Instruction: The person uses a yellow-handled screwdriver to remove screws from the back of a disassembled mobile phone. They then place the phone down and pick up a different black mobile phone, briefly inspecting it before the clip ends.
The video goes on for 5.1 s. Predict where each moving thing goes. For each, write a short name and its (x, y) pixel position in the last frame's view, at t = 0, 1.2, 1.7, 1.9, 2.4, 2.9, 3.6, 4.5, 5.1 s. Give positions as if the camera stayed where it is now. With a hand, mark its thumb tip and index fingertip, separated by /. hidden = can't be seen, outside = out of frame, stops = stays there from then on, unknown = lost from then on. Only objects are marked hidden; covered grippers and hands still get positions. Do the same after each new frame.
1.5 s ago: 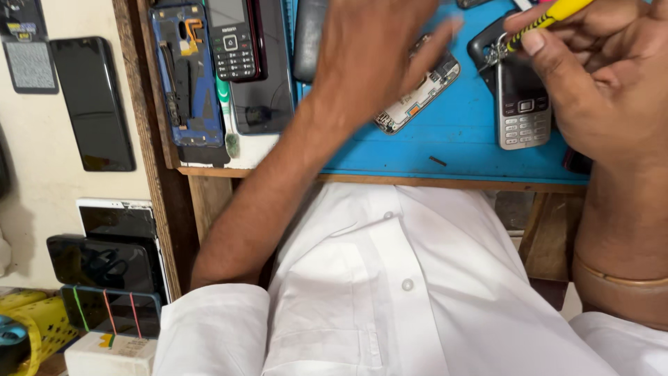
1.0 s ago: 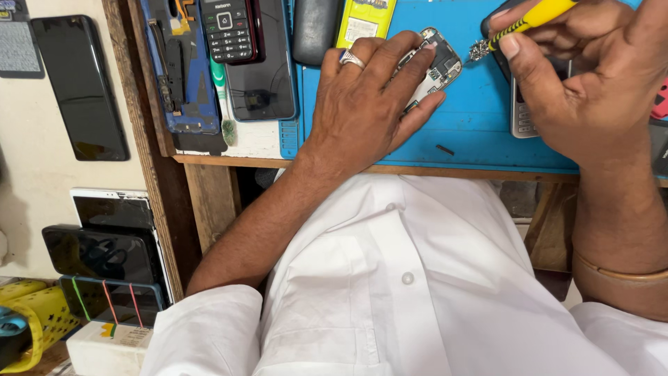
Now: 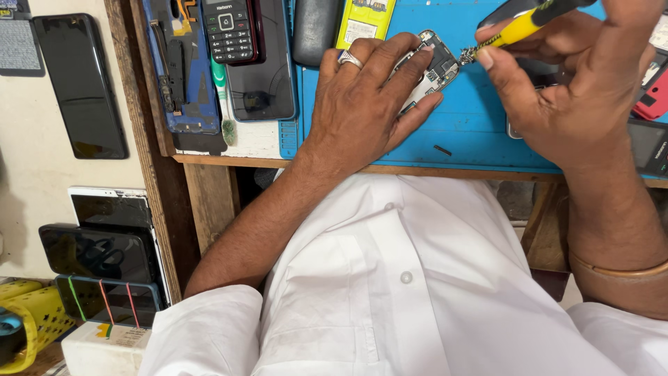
yellow-handled screwdriver: (522, 26) (477, 45) (488, 44) (486, 46) (494, 47) (488, 41) (551, 18) (591, 11) (538, 16)
disassembled phone with exposed back: (420, 79) (394, 98) (405, 91) (414, 83) (422, 81) (424, 85) (433, 88) (420, 110) (431, 97)
left hand: (437, 98)/(424, 51) (416, 116)/(404, 70) (423, 110)/(415, 65) (430, 102)/(420, 56) (437, 100)/(427, 52) (438, 100)/(428, 55) (443, 106)/(446, 34) (450, 105)/(442, 45) (446, 116)/(452, 57)
right hand: (499, 53)/outside (446, 69)/(504, 5) (470, 69)/(523, 1) (465, 60)/(521, 4) (474, 65)/(522, 26) (470, 57)/(515, 22) (534, 37)/(592, 19) (527, 41)/(597, 11) (510, 53)/outside

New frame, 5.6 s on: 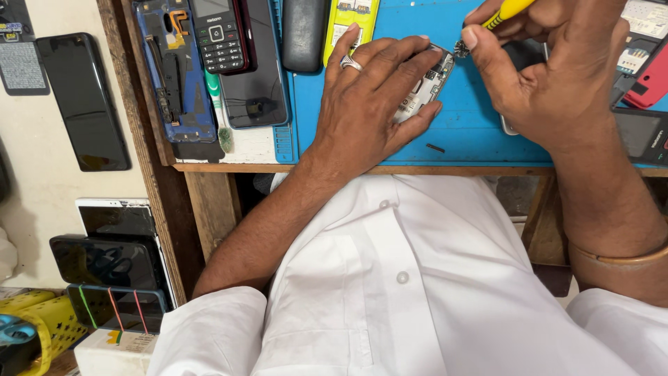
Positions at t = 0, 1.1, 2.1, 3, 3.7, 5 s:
yellow-handled screwdriver: (512, 8) (490, 28) hidden (491, 17) (515, 26) hidden
disassembled phone with exposed back: (422, 89) (419, 92) (415, 109) (419, 91) (423, 81) (411, 79)
left hand: (438, 109)/(437, 55) (446, 117)/(442, 54) (443, 123)/(437, 66) (443, 120)/(434, 52) (431, 103)/(438, 38) (356, 174)/(364, 123)
right hand: (493, 42)/outside (451, 43)/outside (472, 60)/(511, 13) (455, 51)/outside (505, 51)/(553, 11) (514, 63)/(512, 60)

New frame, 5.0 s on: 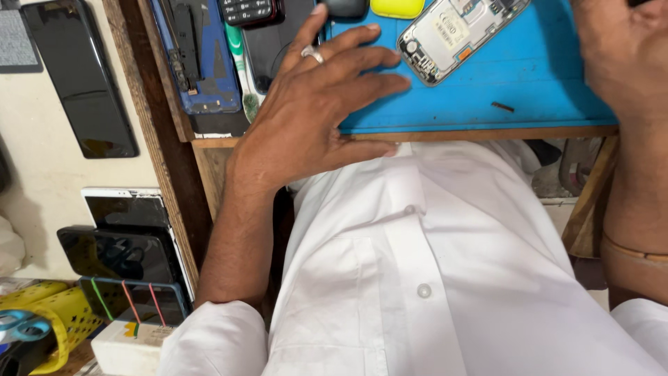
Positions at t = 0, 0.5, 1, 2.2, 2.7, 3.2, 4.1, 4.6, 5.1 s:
disassembled phone with exposed back: (462, 29) (473, 18) (479, 21) (475, 45) (481, 38) stops
left hand: (387, 146)/(399, 86) (504, 38)/(463, 9) (500, 51)/outside (480, 68)/outside (488, 67)/outside (487, 67)/outside (487, 74)/outside (486, 74)/outside (486, 67)/outside
right hand: (587, 8)/(583, 5) (595, 4)/outside outside (590, 18)/outside (589, 11)/outside (579, 15)/outside (569, 22)/outside (575, 15)/(592, 1) (589, 29)/(593, 14)

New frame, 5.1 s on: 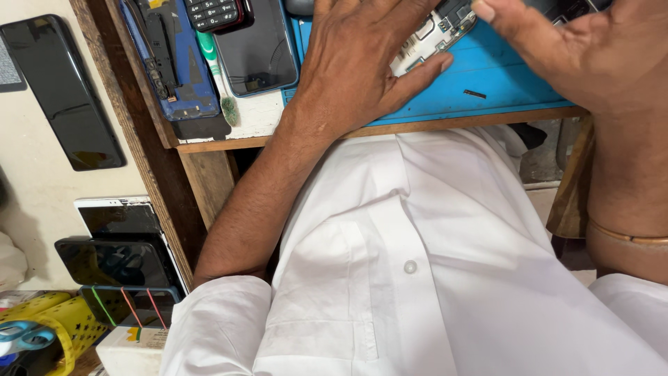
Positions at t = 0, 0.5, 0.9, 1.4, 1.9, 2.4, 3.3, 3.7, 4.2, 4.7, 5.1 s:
yellow-handled screwdriver: hidden hidden (498, 4) outside outside outside outside outside outside outside (479, 4)
disassembled phone with exposed back: (426, 37) (425, 37) (424, 39) (417, 36) (420, 34) (418, 34) (416, 35) (415, 33) (410, 33) (411, 43) (411, 43)
left hand: (438, 61)/outside (442, 55)/outside (457, 79)/(445, 28) (445, 66)/(430, 58) (445, 60)/(422, 55) (446, 69)/(426, 61) (447, 69)/(424, 63) (444, 65)/(418, 24) (435, 61)/outside (385, 15)/(384, 2) (385, 14)/(388, 8)
right hand: (527, 17)/(530, 3) (530, 1)/outside outside/(527, 9) outside (533, 10)/(528, 2) (519, 24)/(521, 11) (504, 29)/(518, 13) outside outside (534, 3)/outside (512, 28)/(508, 24)

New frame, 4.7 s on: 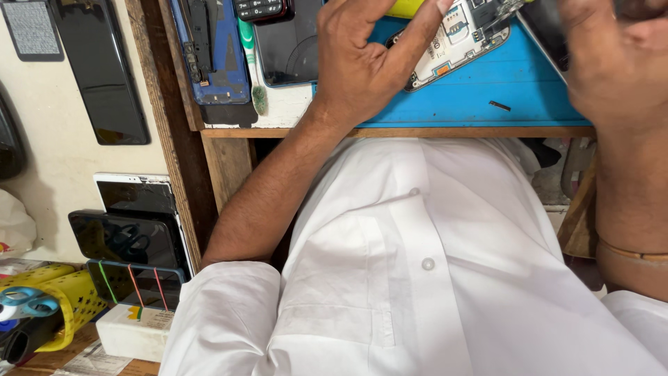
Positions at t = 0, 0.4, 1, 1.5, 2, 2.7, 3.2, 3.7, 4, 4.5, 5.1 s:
yellow-handled screwdriver: (517, 4) (518, 13) (528, 11) outside outside outside outside outside outside outside outside
disassembled phone with exposed back: (455, 40) (455, 40) (455, 40) (462, 33) (422, 47) (443, 34) (456, 26) (462, 27) (466, 22) stops
left hand: (436, 9)/outside (435, 9)/(437, 4) (461, 37)/(472, 18) (476, 69)/(477, 46) (444, 77)/(440, 60) (463, 65)/(454, 50) (478, 62)/(472, 44) (451, 26)/(462, 41) (454, 31)/(465, 47) stops
right hand: (572, 16)/(575, 10) (548, 38)/(544, 35) (588, 12)/outside (596, 8)/outside outside (549, 0)/outside outside (590, 4)/outside (589, 11)/outside (583, 11)/outside (575, 18)/(576, 3)

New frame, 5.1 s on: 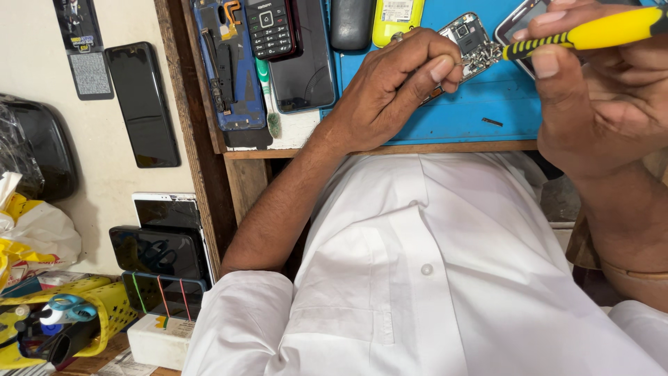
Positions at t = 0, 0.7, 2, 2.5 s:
yellow-handled screwdriver: (611, 30) (622, 18) (597, 15) (608, 17)
left hand: (443, 66)/(455, 77) (434, 52)/(460, 46) (458, 75)/(463, 55) (457, 76)/(462, 58)
right hand: (550, 51)/(551, 38) (565, 45)/(563, 30) (546, 41)/(548, 25) (562, 48)/(553, 37)

